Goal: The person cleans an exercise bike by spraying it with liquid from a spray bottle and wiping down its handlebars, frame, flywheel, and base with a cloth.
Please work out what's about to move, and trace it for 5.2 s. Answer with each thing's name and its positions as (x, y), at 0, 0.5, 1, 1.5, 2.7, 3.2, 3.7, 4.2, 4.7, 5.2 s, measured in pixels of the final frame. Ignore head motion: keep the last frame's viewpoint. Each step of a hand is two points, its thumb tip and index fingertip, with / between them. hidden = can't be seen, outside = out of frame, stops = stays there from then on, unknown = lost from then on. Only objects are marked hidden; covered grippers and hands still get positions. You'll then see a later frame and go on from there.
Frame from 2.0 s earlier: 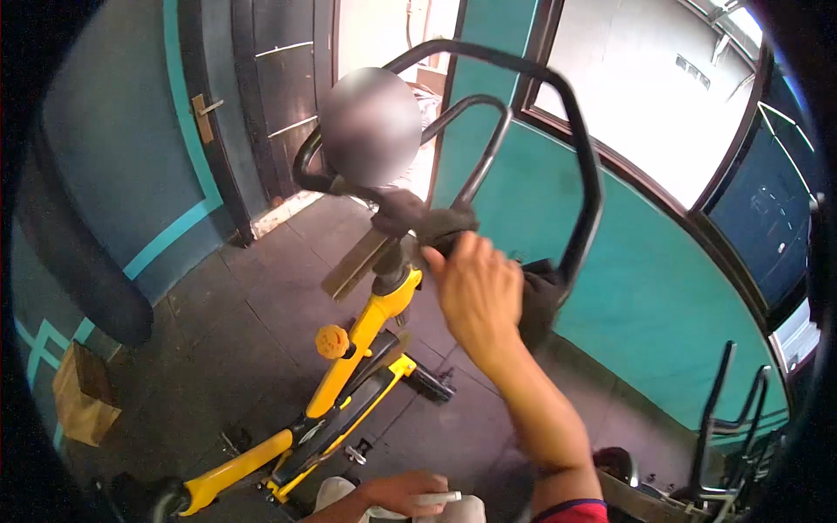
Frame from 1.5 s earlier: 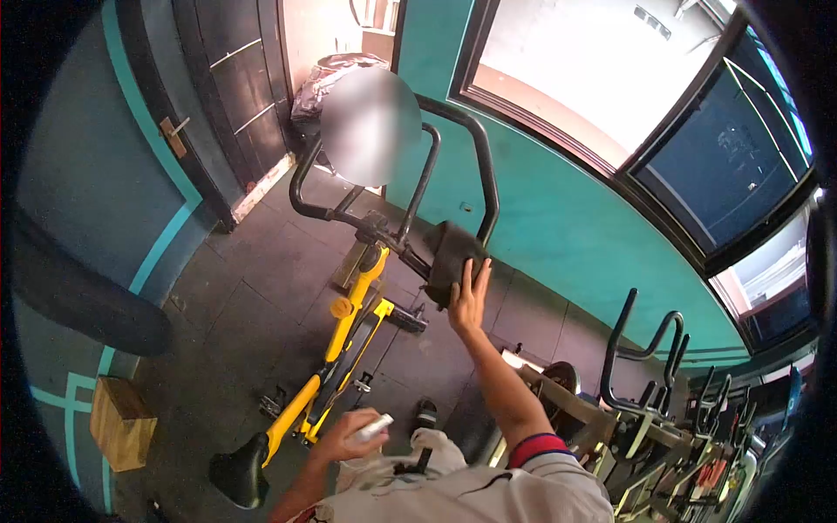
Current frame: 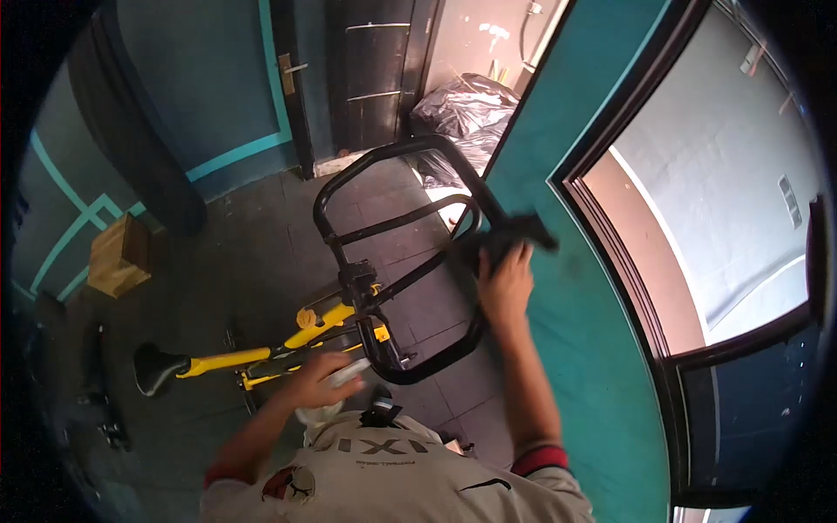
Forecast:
dark gray cloth: (504, 241) (426, 152) (494, 226) (440, 356) (377, 371) (492, 258) (511, 319) (372, 289) (471, 205) (464, 211)
clear spray bottle with white nozzle: (332, 390) (293, 433) (331, 417) (267, 375) (229, 410) (271, 426) (338, 432) (376, 453) (472, 423) (504, 409)
left hand: (363, 387)/(355, 377) (307, 425)/(300, 413) (344, 421)/(339, 413) (286, 374)/(281, 367) (239, 394)/(237, 390) (284, 403)/(277, 403) (335, 408)/(328, 409) (364, 430)/(359, 435) (453, 414)/(447, 419) (482, 407)/(482, 410)
right hand: (488, 255)/(512, 241) (434, 155)/(434, 136) (489, 233)/(514, 213) (431, 350)/(448, 352) (378, 382)/(386, 358) (483, 280)/(482, 270) (519, 314)/(508, 310) (382, 311)/(375, 292) (474, 207)/(459, 205) (447, 191)/(439, 205)

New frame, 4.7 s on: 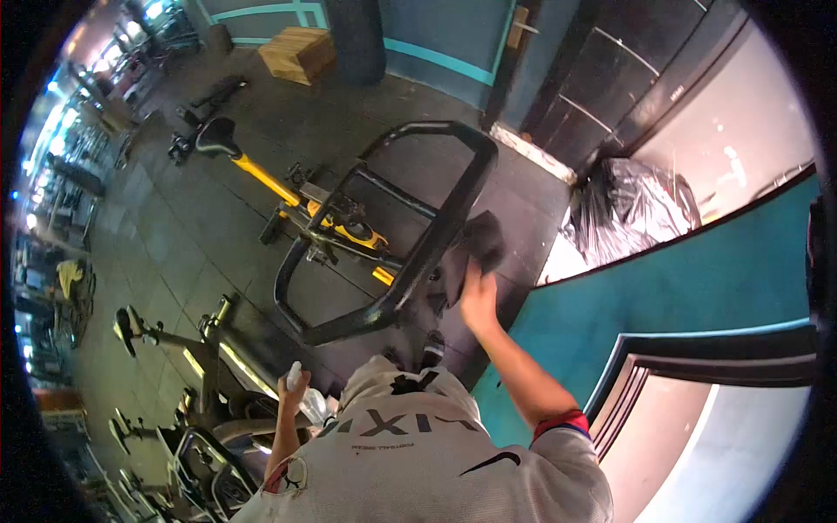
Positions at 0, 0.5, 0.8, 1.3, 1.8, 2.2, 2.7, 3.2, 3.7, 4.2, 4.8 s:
dark gray cloth: (468, 255) (463, 255) (425, 220) (390, 173) (343, 174) (474, 152) (382, 136) (365, 142) (394, 131) (485, 165) (608, 280)
clear spray bottle with white nozzle: (306, 396) (332, 422) (359, 432) (428, 422) (438, 418) (439, 410) (443, 396) (449, 399) (436, 409) (383, 406) (370, 452)
left hand: (304, 374)/(301, 372) (322, 398)/(322, 400) (345, 407)/(338, 403) (392, 413)/(381, 412) (407, 418)/(394, 427) (407, 412)/(397, 414) (422, 393)/(412, 397) (421, 390)/(422, 396) (409, 400)/(411, 405) (360, 393)/(354, 387) (354, 434)/(353, 435)
right hand: (463, 259)/(461, 243) (464, 218)/(447, 223) (433, 205)/(423, 212) (395, 193)/(388, 182) (357, 188)/(346, 177) (479, 132)/(464, 140) (379, 161)/(355, 152) (378, 164)/(343, 159) (404, 126)/(403, 136) (483, 152)/(463, 148) (536, 297)/(567, 274)

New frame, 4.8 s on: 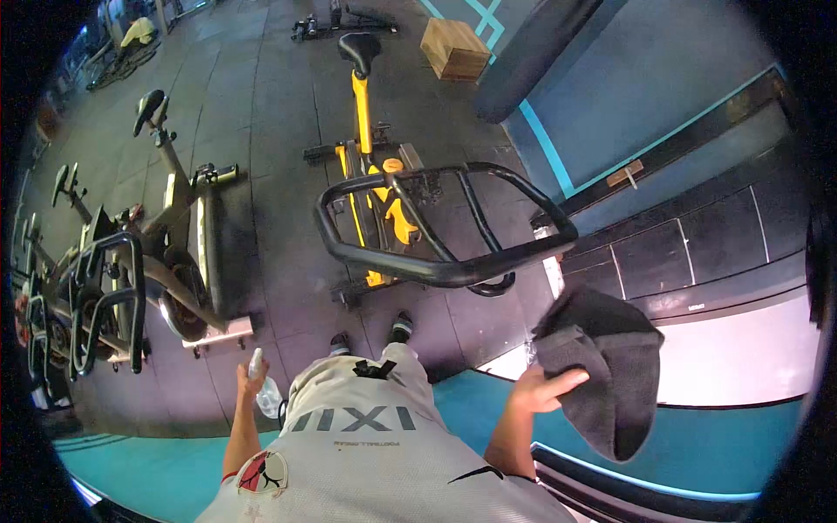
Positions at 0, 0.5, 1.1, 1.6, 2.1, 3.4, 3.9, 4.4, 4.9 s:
dark gray cloth: (602, 366) (421, 215) (474, 325) (594, 329) (466, 213) (520, 190) (573, 209) (510, 179) (496, 180)
clear spray bottle with white nozzle: (265, 388) (266, 375) (257, 389) (249, 360) (288, 376) (371, 384) (382, 396) (396, 399) (402, 398)
left hand: (265, 363)/(264, 363) (267, 348)/(263, 349) (256, 367)/(253, 361) (249, 333)/(245, 326) (287, 352)/(282, 345) (341, 361)/(342, 352) (357, 370)/(352, 361) (374, 378)/(364, 371) (384, 378)/(379, 381)
right hand: (548, 348)/(575, 347) (409, 208)/(422, 191) (495, 322)/(490, 304) (604, 344)/(590, 324) (498, 198)/(481, 196) (531, 172)/(519, 177) (580, 231)/(564, 209) (516, 175)/(504, 158) (496, 168)/(483, 152)

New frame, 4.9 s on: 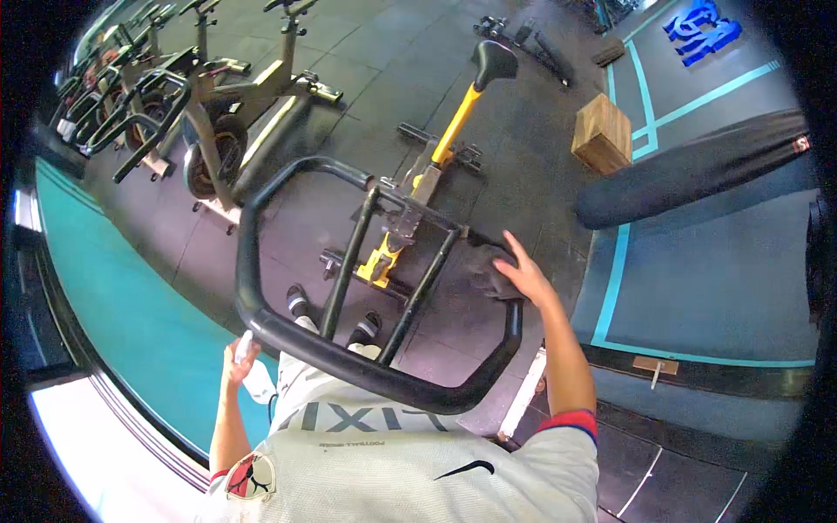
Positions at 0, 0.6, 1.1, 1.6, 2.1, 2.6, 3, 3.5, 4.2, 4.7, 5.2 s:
dark gray cloth: (493, 272) (484, 386) (469, 416) (371, 462) (356, 372) (356, 312) (357, 368) (397, 319) (404, 325) (430, 252) (399, 302)
clear spray bottle with white nozzle: (255, 374) (260, 325) (246, 340) (268, 340) (254, 278) (226, 267) (225, 264) (311, 280) (329, 258) (271, 292) (218, 301)
left hand: (255, 347)/(252, 345) (277, 307)/(272, 314) (257, 353)/(270, 344) (280, 360)/(289, 347) (271, 292)/(281, 284) (242, 268)/(241, 264) (241, 271)/(242, 266) (332, 283)/(330, 277) (343, 252)/(344, 235) (277, 306)/(281, 291) (237, 298)/(240, 286)
right hand: (499, 260)/(506, 233) (497, 416)/(500, 364) (478, 450)/(490, 421) (376, 495)/(396, 472) (306, 345)/(336, 340) (331, 275)/(356, 259) (379, 380)/(399, 374) (435, 336)/(424, 312) (444, 331)/(424, 309) (452, 240)/(435, 238) (414, 285)/(415, 287)

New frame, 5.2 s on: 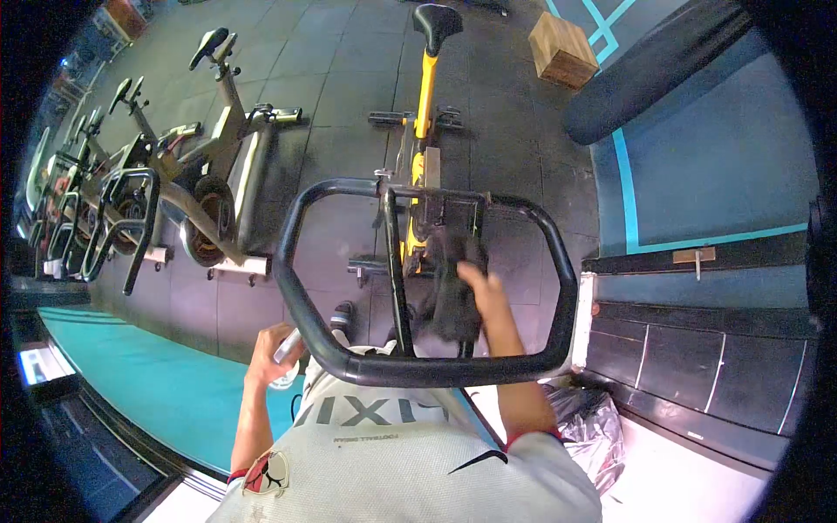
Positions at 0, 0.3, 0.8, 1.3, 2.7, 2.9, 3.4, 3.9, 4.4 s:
dark gray cloth: (452, 288) (460, 205) (423, 383) (438, 368) (399, 353) (526, 423) (550, 340) (567, 338) (547, 236)
clear spray bottle with white nozzle: (285, 361) (286, 358) (256, 343) (232, 332) (233, 333) (233, 328) (245, 324) (262, 349) (303, 383)
left hand: (302, 350)/(299, 337) (304, 346)/(301, 334) (276, 340)/(272, 334) (249, 331)/(250, 324) (251, 329)/(247, 319) (251, 323)/(246, 311) (265, 323)/(262, 309) (281, 338)/(279, 332) (314, 370)/(307, 352)
right hand: (461, 268)/(460, 268) (466, 209)/(471, 215) (448, 386)/(455, 368) (402, 357)/(420, 335) (411, 389)/(415, 360) (523, 449)/(546, 444) (544, 347)/(572, 333) (580, 344)/(577, 323) (539, 224)/(551, 210)

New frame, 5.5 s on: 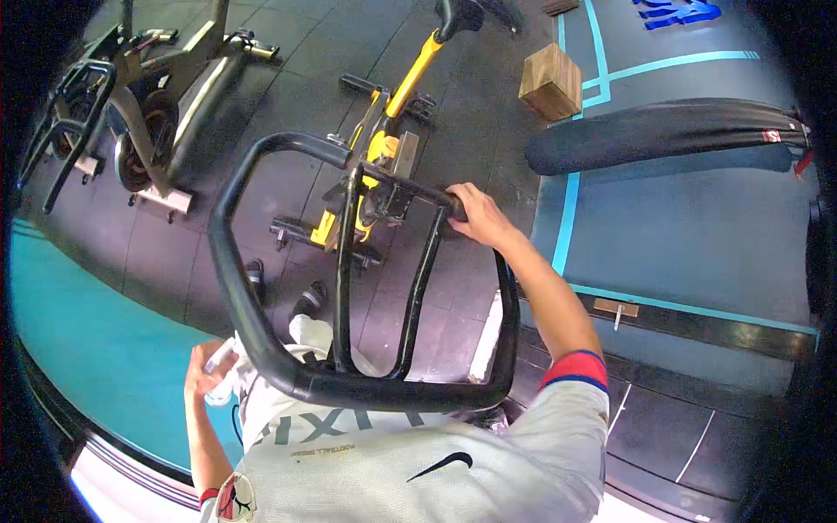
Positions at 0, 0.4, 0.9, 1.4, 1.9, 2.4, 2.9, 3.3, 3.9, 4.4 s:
dark gray cloth: (460, 212) (477, 237) (486, 303) (460, 373) (297, 369) (437, 384) (464, 376) (264, 353) (278, 352) (226, 241)
clear spray bottle with white nozzle: (222, 374) (232, 366) (200, 344) (146, 243) (142, 232) (133, 249) (146, 262) (132, 254) (135, 240) (124, 242)
left hand: (232, 358)/(226, 356) (241, 349)/(236, 342) (220, 329)/(215, 324) (166, 244)/(167, 231) (159, 238)/(163, 221) (149, 247)/(149, 229) (163, 258)/(162, 242) (152, 250)/(153, 234) (151, 240)/(154, 222) (140, 238)/(140, 228)
right hand: (453, 227)/(454, 191) (476, 235)/(487, 221) (508, 290)/(497, 296) (501, 398)/(487, 377) (221, 335)/(258, 324) (433, 357)/(462, 384) (476, 359)/(489, 375) (252, 317)/(302, 366) (267, 357)/(273, 343) (211, 207)/(250, 208)

